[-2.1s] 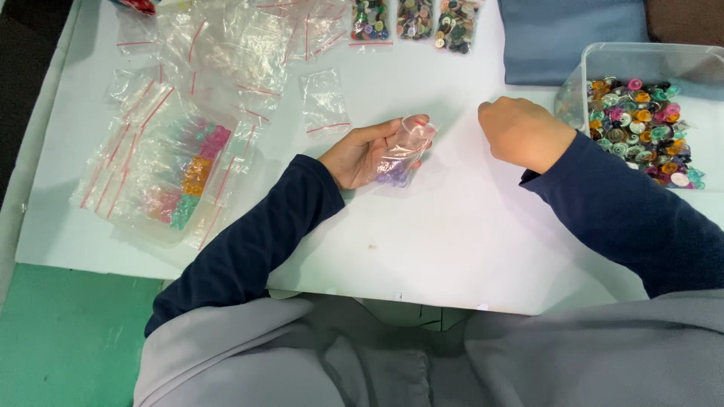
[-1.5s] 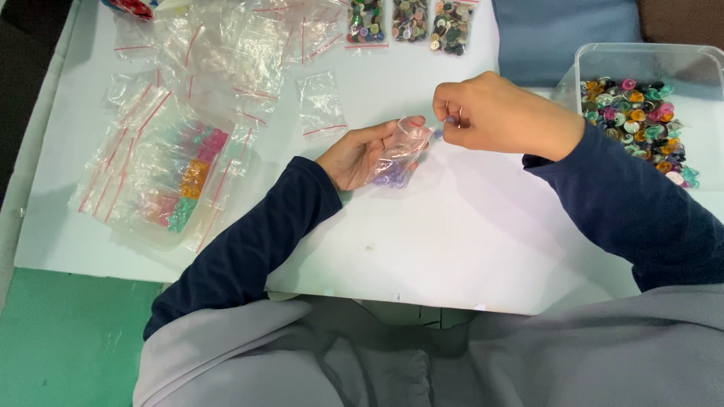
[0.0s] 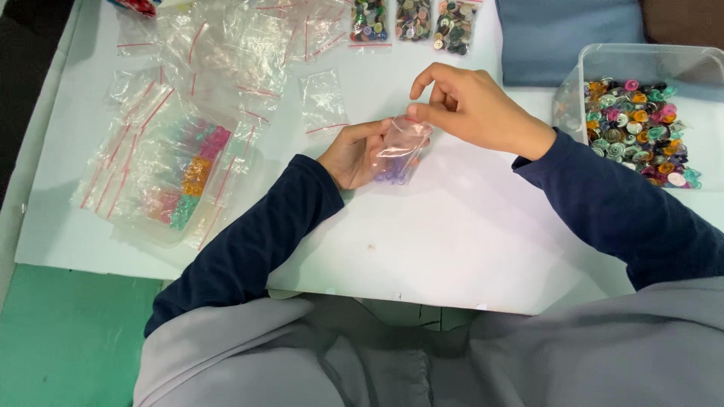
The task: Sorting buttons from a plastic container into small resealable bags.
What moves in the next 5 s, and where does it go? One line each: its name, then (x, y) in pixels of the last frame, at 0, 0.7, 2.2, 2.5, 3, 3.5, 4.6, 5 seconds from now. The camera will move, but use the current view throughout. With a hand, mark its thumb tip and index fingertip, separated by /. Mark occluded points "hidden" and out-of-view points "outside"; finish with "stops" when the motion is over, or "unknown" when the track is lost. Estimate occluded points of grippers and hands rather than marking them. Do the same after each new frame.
clear zip bag of purple buttons: (400, 153) (401, 124) (431, 111) (430, 117) (437, 114) (435, 117) (429, 111) (425, 109)
left hand: (392, 123)/(422, 123) (365, 96)/(407, 97) (419, 150)/(424, 142) (413, 155)/(420, 147) (417, 150)/(418, 141) (425, 156)/(419, 153) (418, 141)/(414, 141) (421, 141)/(418, 141)
right hand: (410, 112)/(417, 102) (408, 146)/(408, 149) (430, 136)/(428, 140) (426, 143)/(427, 143) (429, 144)/(429, 141) (428, 139)/(424, 135) (430, 136)/(425, 128) (426, 150)/(427, 130)

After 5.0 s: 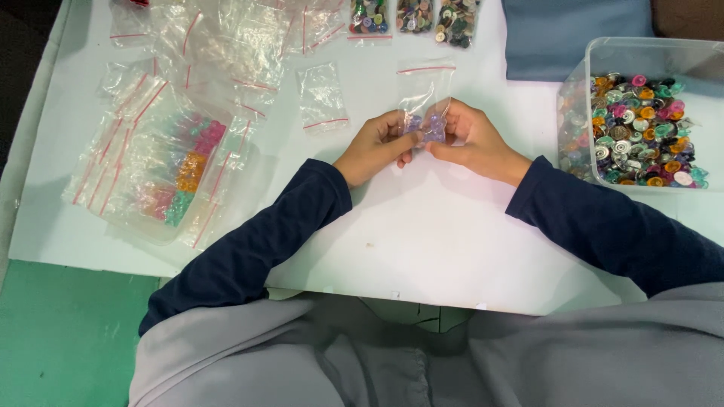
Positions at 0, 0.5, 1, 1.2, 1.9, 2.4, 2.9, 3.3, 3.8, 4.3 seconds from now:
clear zip bag of purple buttons: (425, 105) (419, 109) (420, 104) (411, 114) (413, 115) (416, 108) (420, 108) (427, 103) (436, 112) (438, 112)
left hand: (420, 138)/(418, 138) (413, 137)/(413, 139) (418, 138)/(417, 136) (414, 140)/(413, 138) (419, 138)/(420, 128) (420, 139)/(422, 133) (422, 138)/(422, 128) (412, 113)/(416, 110) (416, 120)/(418, 120) (413, 125)/(416, 124)
right hand: (426, 147)/(427, 127) (422, 151)/(425, 133) (425, 148)/(430, 120) (426, 151)/(428, 123) (433, 140)/(435, 116) (430, 138)/(429, 120) (430, 138)/(429, 118) (437, 129)/(438, 115) (439, 118)/(434, 118) (441, 127)/(438, 121)

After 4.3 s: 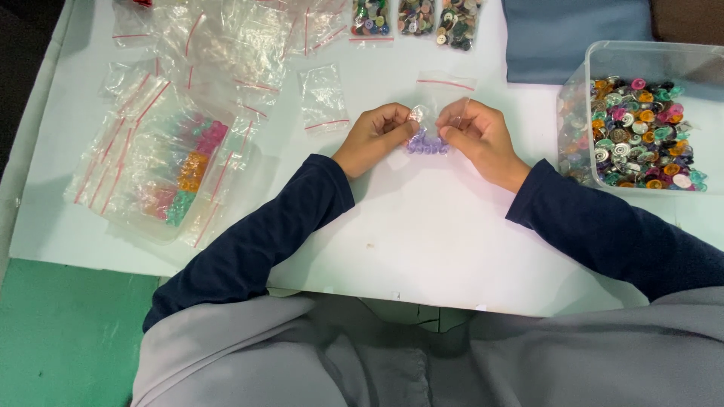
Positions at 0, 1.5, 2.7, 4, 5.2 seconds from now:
left hand: (414, 127)/(416, 126) (421, 144)/(418, 144) (425, 142)/(425, 133) (416, 125)/(409, 125) (419, 130)/(419, 125)
right hand: (441, 129)/(438, 123) (428, 135)/(426, 131) (433, 125)/(430, 128) (439, 134)/(432, 120) (427, 148)/(425, 132)

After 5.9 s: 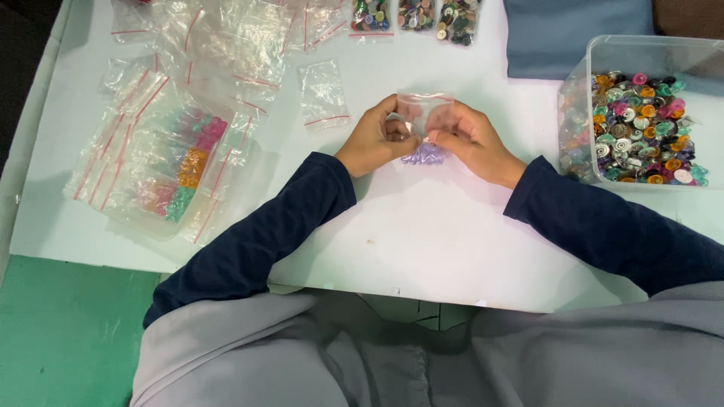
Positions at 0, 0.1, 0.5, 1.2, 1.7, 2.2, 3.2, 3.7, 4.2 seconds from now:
clear zip bag of purple buttons: (424, 129) (427, 134) (426, 146) (426, 148) (430, 143) (394, 142) (130, 144) (164, 177) hidden
left hand: (419, 140)/(415, 119) (420, 150)/(418, 128) (412, 119)/(418, 134) (410, 113)/(417, 140) (406, 112)/(418, 144) (357, 122)/(392, 144) (63, 136)/outside (141, 194)/(148, 197) (172, 199)/(186, 202)
right hand: (431, 134)/(430, 125) (433, 132)/(432, 131) (435, 127)/(431, 146) (445, 112)/(436, 147) (447, 111)/(436, 141) (420, 150)/(421, 149) (145, 129)/(144, 133) (168, 176)/(166, 174) (176, 153)/(165, 144)

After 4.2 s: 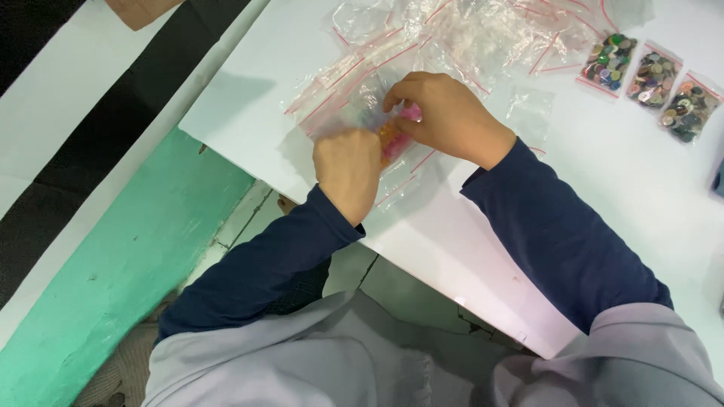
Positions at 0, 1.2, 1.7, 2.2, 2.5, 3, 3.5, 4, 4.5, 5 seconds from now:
left hand: (348, 154)/(360, 164) (474, 215)/(470, 205) (584, 258)/(588, 243) outside outside outside outside outside outside outside
right hand: (399, 122)/(394, 110) (512, 164)/(510, 158) (604, 260)/(600, 238) outside outside outside outside outside outside outside

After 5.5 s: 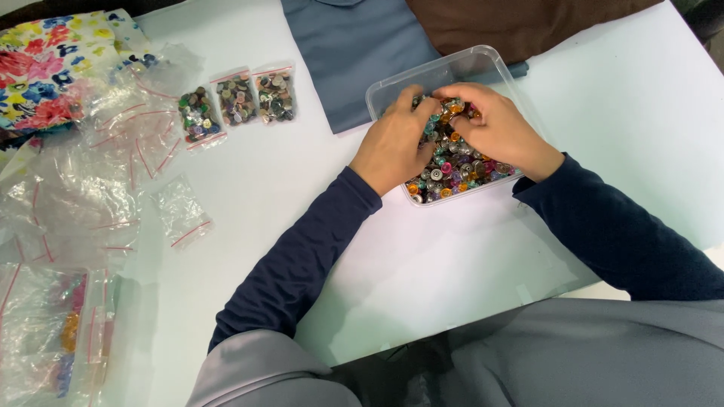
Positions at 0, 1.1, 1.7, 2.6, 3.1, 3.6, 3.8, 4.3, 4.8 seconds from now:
translucent teal button: hidden hidden hidden (429, 121) (328, 150) (312, 198) (310, 193) stops
translucent teal button: hidden hidden hidden hidden (381, 120) (326, 184) (335, 181) (342, 183) (343, 183)
left hand: (429, 145)/(437, 110) (441, 129)/(439, 117) (434, 124)/(424, 123) (433, 120)/(422, 120) (333, 159)/(330, 138) (315, 203)/(307, 196) (312, 199)/(311, 189) stops
right hand: (453, 121)/(435, 91) (461, 112)/(431, 96) (450, 113)/(435, 94) (444, 117)/(438, 106) (381, 129)/(369, 103) (323, 189)/(321, 179) (335, 185)/(331, 178) (339, 187)/(336, 179) (339, 187)/(337, 179)

